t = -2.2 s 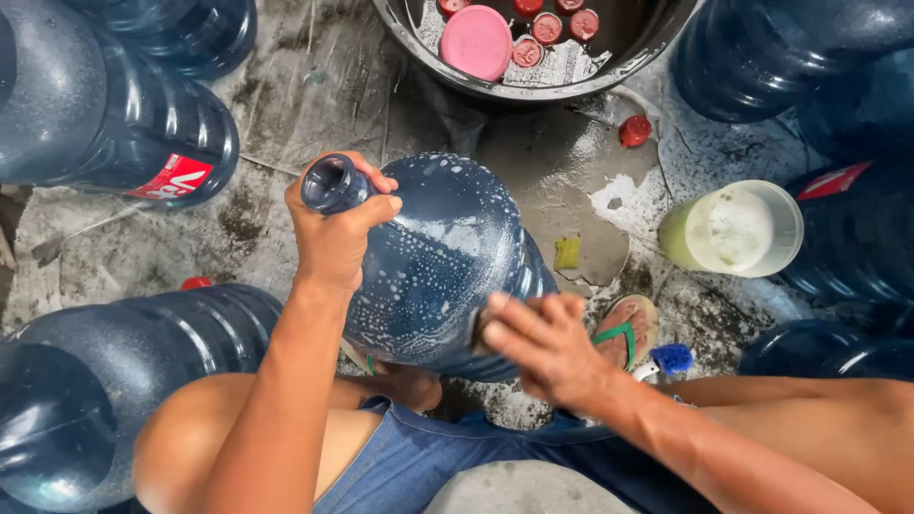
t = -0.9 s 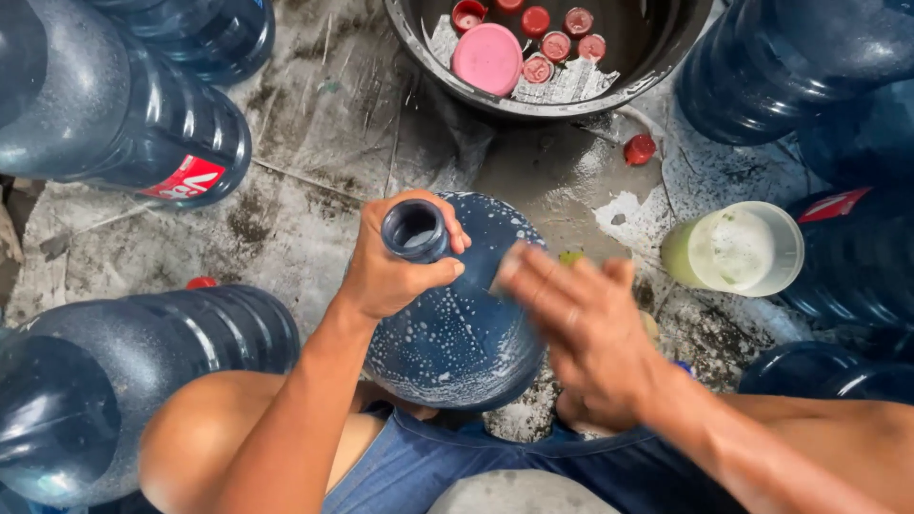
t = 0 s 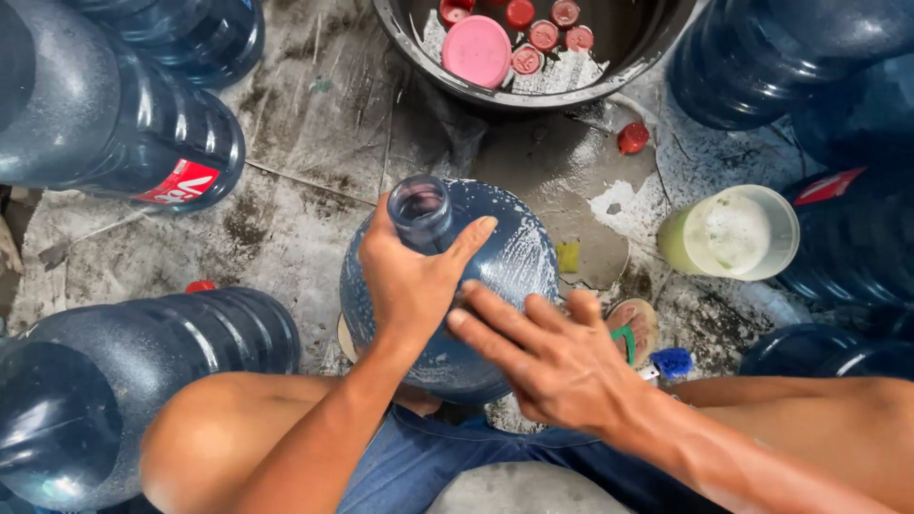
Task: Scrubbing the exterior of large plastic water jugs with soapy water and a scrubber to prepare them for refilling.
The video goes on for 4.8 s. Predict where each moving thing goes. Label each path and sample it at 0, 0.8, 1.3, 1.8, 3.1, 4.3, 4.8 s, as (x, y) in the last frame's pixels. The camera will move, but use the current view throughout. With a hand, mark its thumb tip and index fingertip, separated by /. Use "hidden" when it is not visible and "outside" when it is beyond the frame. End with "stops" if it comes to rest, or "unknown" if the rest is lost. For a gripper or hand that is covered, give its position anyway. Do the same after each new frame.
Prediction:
large blue plastic water jug: (464, 278) (467, 308) (433, 278) (443, 282) (451, 294) (458, 289) (475, 256)
small hand scrub brush: hidden hidden (508, 261) (533, 232) (487, 325) (531, 268) (730, 246)
left hand: (488, 224)/(436, 213) (532, 259)/(491, 230) (402, 197)/(371, 186) (404, 227)/(381, 189) (439, 192)/(403, 183) (434, 250)/(405, 216) (433, 221)/(397, 177)
right hand: (516, 362)/(459, 312) (511, 253)/(482, 211) (523, 296)/(507, 252) (536, 267)/(535, 213) (506, 355)/(482, 321) (527, 301)/(515, 267) (734, 261)/(731, 255)

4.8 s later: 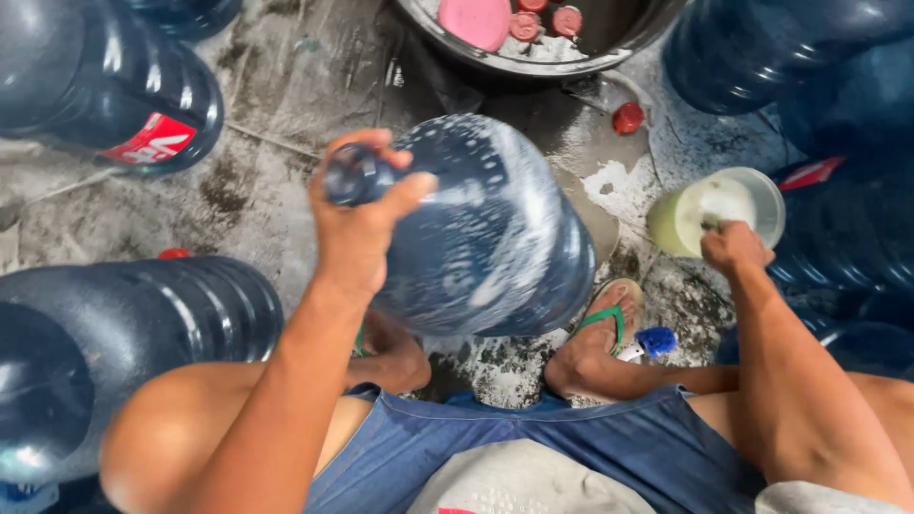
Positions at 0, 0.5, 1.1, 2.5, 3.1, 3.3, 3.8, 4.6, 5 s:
large blue plastic water jug: (468, 228) (479, 205) (461, 211) (492, 238) (487, 226) (490, 217) (479, 232) (462, 218) (467, 214)
small hand scrub brush: (713, 226) (637, 171) (584, 166) (671, 207) (505, 213) (492, 227) (518, 207) (507, 229) (485, 200)
left hand: (424, 191)/(385, 142) (408, 177)/(381, 141) (382, 191)/(342, 165) (355, 362)/(355, 366) (406, 359)/(402, 355) (407, 358)/(400, 352) (406, 359)/(406, 337) (401, 358)/(391, 336) (387, 351)/(411, 314)
right hand: (717, 240)/(713, 235) (655, 198)/(659, 146) (594, 200)/(592, 154) (697, 225)/(689, 178) (517, 239)/(502, 202) (502, 258)/(485, 216) (522, 231)/(513, 190) (518, 254)/(505, 220) (498, 220)/(475, 188)

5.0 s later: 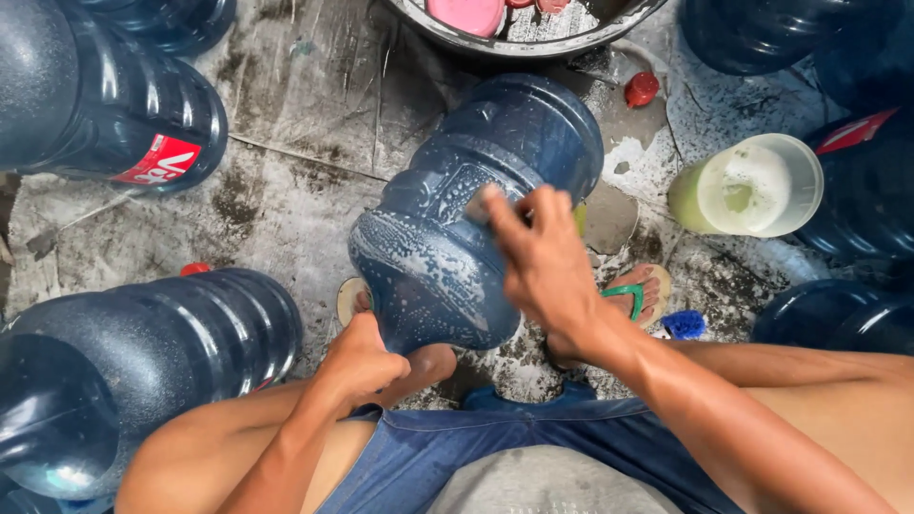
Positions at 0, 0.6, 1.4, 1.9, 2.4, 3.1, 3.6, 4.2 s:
large blue plastic water jug: (471, 217) (474, 216) (486, 202) (473, 226) (472, 223) (470, 209) (464, 217) (460, 223)
small hand scrub brush: (484, 206) (458, 217) (435, 211) (543, 239) (539, 234) (522, 275) (557, 255) (547, 250)
left hand: (397, 365)/(421, 323) (427, 365)/(423, 344) (444, 360)/(404, 311) (405, 369)/(425, 338) (409, 366)/(422, 333) (406, 371)/(401, 365) (396, 370)/(397, 368) (395, 380)/(399, 381)
right hand: (499, 226)/(472, 194) (480, 241)/(445, 199) (443, 231)/(425, 193) (549, 253)/(547, 215) (553, 259)/(544, 209) (524, 297)/(528, 259) (556, 281)/(561, 237) (548, 274)/(550, 228)

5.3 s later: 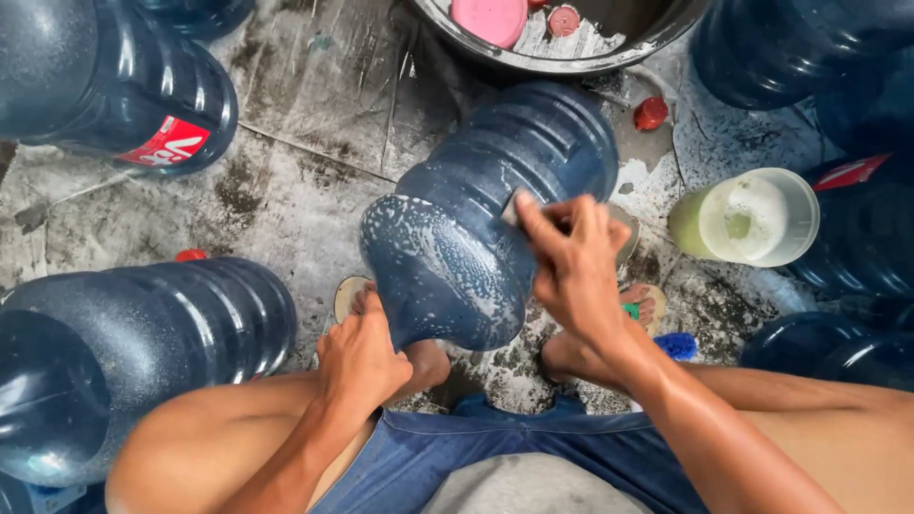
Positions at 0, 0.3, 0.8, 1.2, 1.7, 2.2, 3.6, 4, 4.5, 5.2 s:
large blue plastic water jug: (483, 217) (491, 221) (506, 240) (506, 232) (496, 227) (484, 211) (507, 232) (510, 235) (509, 232) (501, 229)
small hand scrub brush: (517, 211) (545, 216) (520, 156) (679, 243) (753, 223) (545, 290) (552, 289) (498, 188) (522, 192) (566, 297)
left hand: (404, 349)/(371, 292) (394, 351)/(368, 293) (366, 301)/(375, 273) (368, 315)/(368, 280) (373, 348)/(372, 325) (414, 359)/(399, 318) (396, 349)/(372, 292) (400, 340)/(373, 285) (392, 342)/(377, 293) (395, 351)/(369, 313)
right hand: (534, 234)/(515, 195) (547, 242)/(546, 200) (531, 176)/(517, 144) (649, 264)/(635, 222) (748, 232)/(760, 231) (538, 314)/(547, 282) (542, 312)/(552, 280) (503, 220)/(491, 182) (525, 222)/(521, 185) (560, 316)/(579, 284)

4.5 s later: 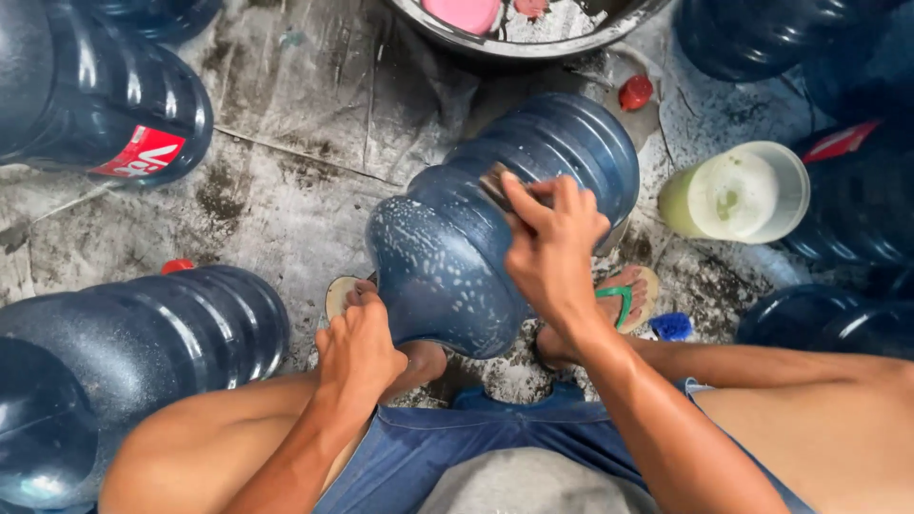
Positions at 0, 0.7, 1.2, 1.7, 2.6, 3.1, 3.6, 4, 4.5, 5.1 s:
large blue plastic water jug: (493, 228) (485, 225) (494, 233) (498, 241) (501, 237) (502, 236) (508, 258) (500, 235) (490, 233) (503, 241)
small hand scrub brush: (500, 187) (553, 290) (565, 299) (556, 241) (522, 224) (526, 216) (502, 269) (513, 273) (519, 203) (506, 161)
left hand: (382, 347)/(365, 298) (386, 355)/(359, 318) (395, 364)/(374, 327) (359, 318)/(358, 283) (350, 308)/(358, 295) (350, 288)/(359, 271) (369, 350)/(358, 299) (360, 323)/(354, 308) (371, 329)/(351, 320) (345, 290)/(356, 285)
right hand: (505, 217)/(498, 180) (549, 309)/(565, 276) (556, 322)/(582, 294) (545, 274)/(540, 237) (534, 262)/(520, 222) (534, 247)/(523, 207) (504, 303)/(495, 264) (516, 310)/(509, 258) (526, 239)/(523, 198) (523, 189)/(512, 148)

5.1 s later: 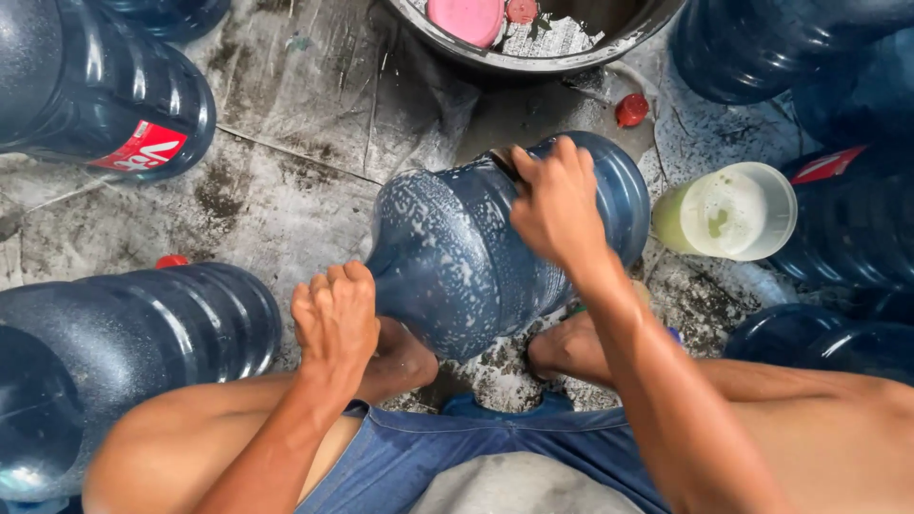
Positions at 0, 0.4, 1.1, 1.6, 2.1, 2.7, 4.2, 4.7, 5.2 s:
large blue plastic water jug: (500, 246) (503, 251) (498, 246) (507, 256) (498, 247) (491, 237) (486, 216) (497, 226) (496, 238)
small hand scrub brush: (506, 167) (539, 210) (512, 299) (522, 242) (495, 216) (528, 301) (577, 224) (518, 248) (552, 208)
left hand: (342, 289)/(353, 283) (346, 273)/(355, 276) (339, 287)/(350, 288) (346, 274)/(356, 287) (337, 280)/(346, 285) (346, 312)/(342, 299) (364, 330)/(343, 322) (371, 326)/(358, 303) (349, 286)/(355, 281)
right hand: (521, 195)/(512, 155) (541, 242)/(544, 200) (520, 345)/(513, 291) (546, 272)/(518, 238) (521, 253)/(493, 212) (536, 326)/(523, 294) (583, 250)/(591, 205) (514, 276)/(517, 238) (551, 236)/(555, 201)

